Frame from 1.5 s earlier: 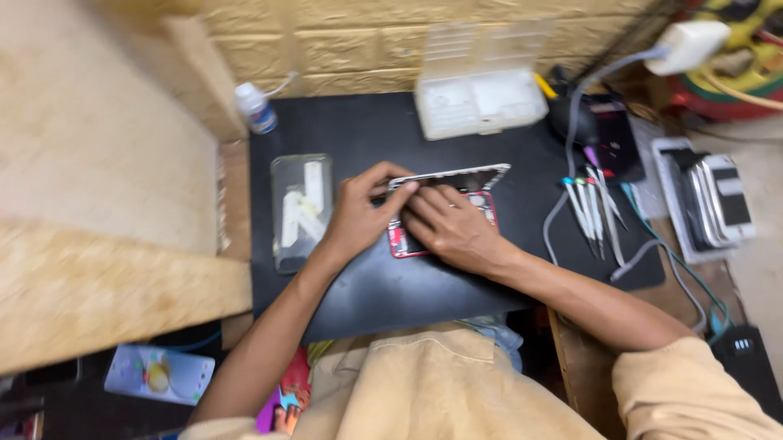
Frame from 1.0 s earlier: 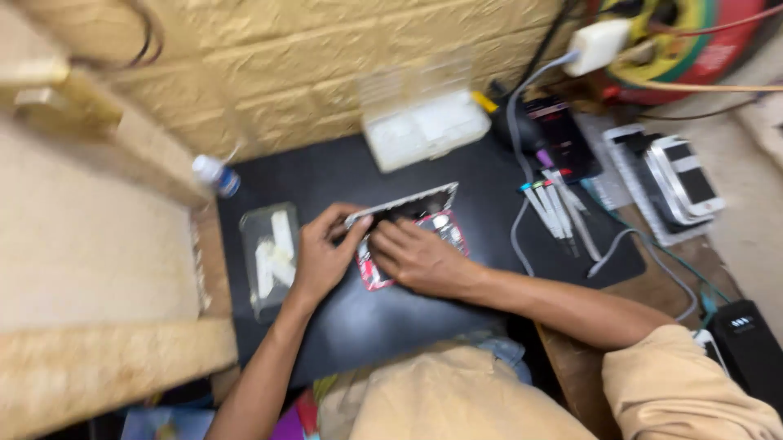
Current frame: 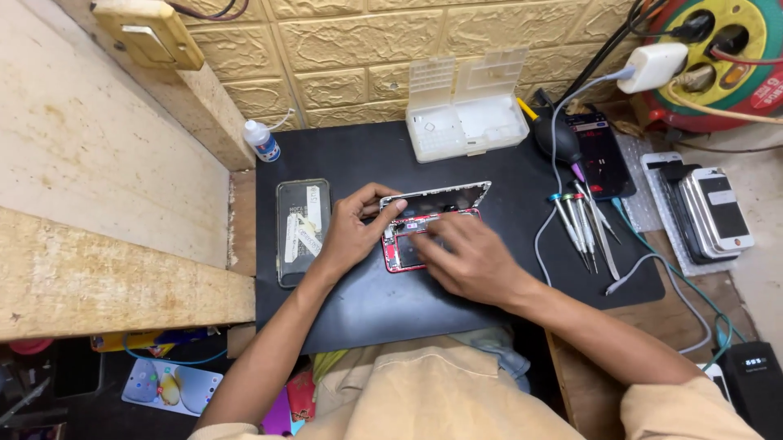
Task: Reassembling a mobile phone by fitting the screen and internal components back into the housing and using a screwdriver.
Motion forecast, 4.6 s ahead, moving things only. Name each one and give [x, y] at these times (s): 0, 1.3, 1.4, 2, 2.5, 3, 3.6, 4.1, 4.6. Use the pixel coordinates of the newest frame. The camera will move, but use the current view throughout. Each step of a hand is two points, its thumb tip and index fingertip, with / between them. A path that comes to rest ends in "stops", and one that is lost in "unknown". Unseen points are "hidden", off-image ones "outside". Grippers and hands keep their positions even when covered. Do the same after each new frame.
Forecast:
red phone with white-framed screen: [433, 221] [439, 235] [437, 237] [432, 241] [430, 239] [428, 239] [426, 240] stops
left hand: [402, 204]/[402, 198] [407, 269]/[408, 218] [406, 272]/[407, 219] [398, 276]/[403, 224] [407, 286]/[386, 238] [411, 287]/[379, 237] [412, 282]/[374, 229] [412, 277]/[372, 228] [416, 295]/[373, 237]
right hand: [420, 253]/[414, 239] [474, 255]/[466, 210] [472, 258]/[461, 209] [467, 265]/[450, 210] [468, 264]/[444, 210] stops

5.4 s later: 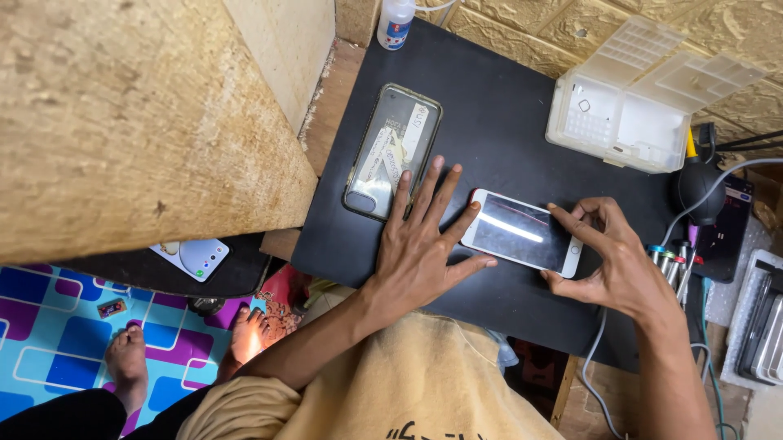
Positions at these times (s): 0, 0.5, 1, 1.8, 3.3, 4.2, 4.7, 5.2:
red phone with white-framed screen: [522, 233] [523, 234] [523, 233] [523, 233] [542, 258] [547, 280] [548, 288] [540, 273]
left hand: [498, 265]/[487, 191] [494, 255]/[487, 195] [491, 253]/[483, 195] [480, 250]/[487, 199] [511, 248]/[501, 212] [535, 280]/[557, 241] [540, 304]/[570, 252] [504, 257]/[534, 226]
right hand: [545, 274]/[552, 208] [539, 272]/[546, 204] [535, 270]/[539, 205] [527, 270]/[537, 205] [529, 283]/[575, 230] [609, 270]/[583, 242] [600, 263]/[571, 241] [579, 302]/[597, 225]

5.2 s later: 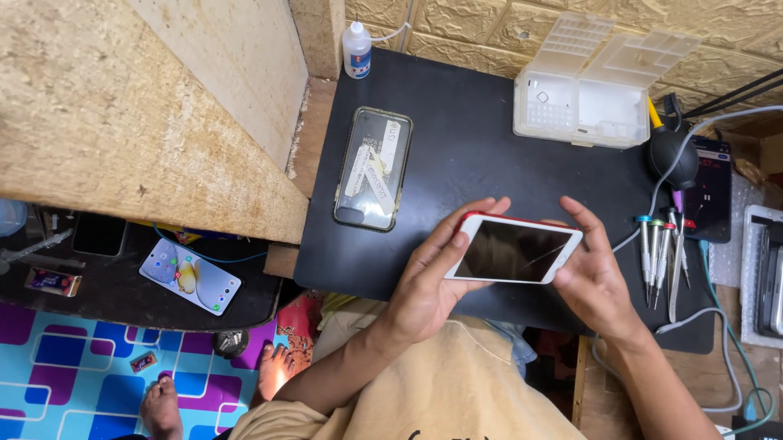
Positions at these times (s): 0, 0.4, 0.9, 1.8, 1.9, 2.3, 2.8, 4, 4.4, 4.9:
red phone with white-framed screen: [513, 249] [512, 247] [507, 249] [518, 258] [519, 259] [519, 259] [516, 261] [514, 265] [507, 237] [504, 225]
left hand: [467, 234]/[494, 205] [452, 223]/[480, 199] [447, 224]/[479, 203] [453, 235]/[481, 205] [455, 237]/[483, 205] [458, 248]/[482, 202] [456, 237]/[486, 206] [454, 248]/[487, 207] [436, 203]/[469, 173] [412, 190]/[461, 172]
right hand: [558, 273]/[565, 200] [528, 291]/[558, 211] [529, 294]/[553, 217] [543, 295]/[562, 227] [544, 295]/[564, 228] [542, 293]/[567, 227] [534, 292]/[568, 232] [534, 294]/[570, 234] [524, 279]/[540, 205] [531, 260]/[527, 199]

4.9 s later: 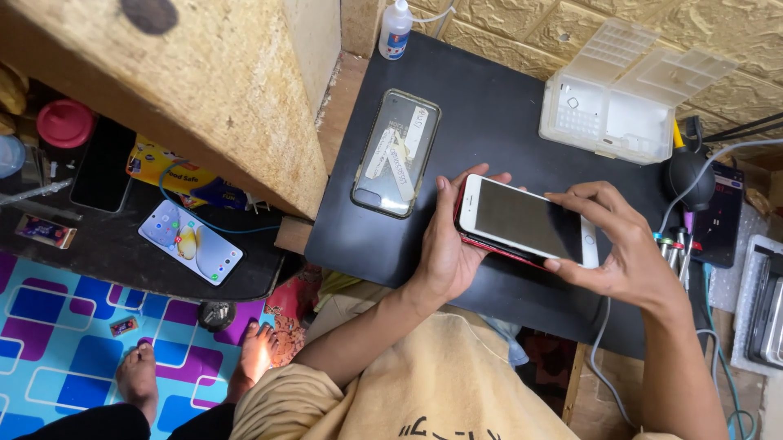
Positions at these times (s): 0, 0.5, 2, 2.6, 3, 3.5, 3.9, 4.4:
red phone with white-framed screen: [526, 224] [528, 232] [533, 236] [532, 230] [524, 231] [531, 238] [534, 240] [534, 248]
left hand: [439, 178]/[488, 166] [474, 202]/[490, 174] [477, 190]/[494, 182] [451, 184]/[493, 174] [473, 204]/[493, 172] [480, 203]/[501, 178] [483, 207]/[504, 176] [481, 210]/[504, 176]
right hand: [547, 262]/[550, 200] [578, 229]/[548, 206] [571, 245]/[550, 210] [556, 261]/[554, 201] [541, 272]/[556, 202] [542, 277]/[561, 206] [543, 278]/[568, 211] [539, 288]/[560, 218]

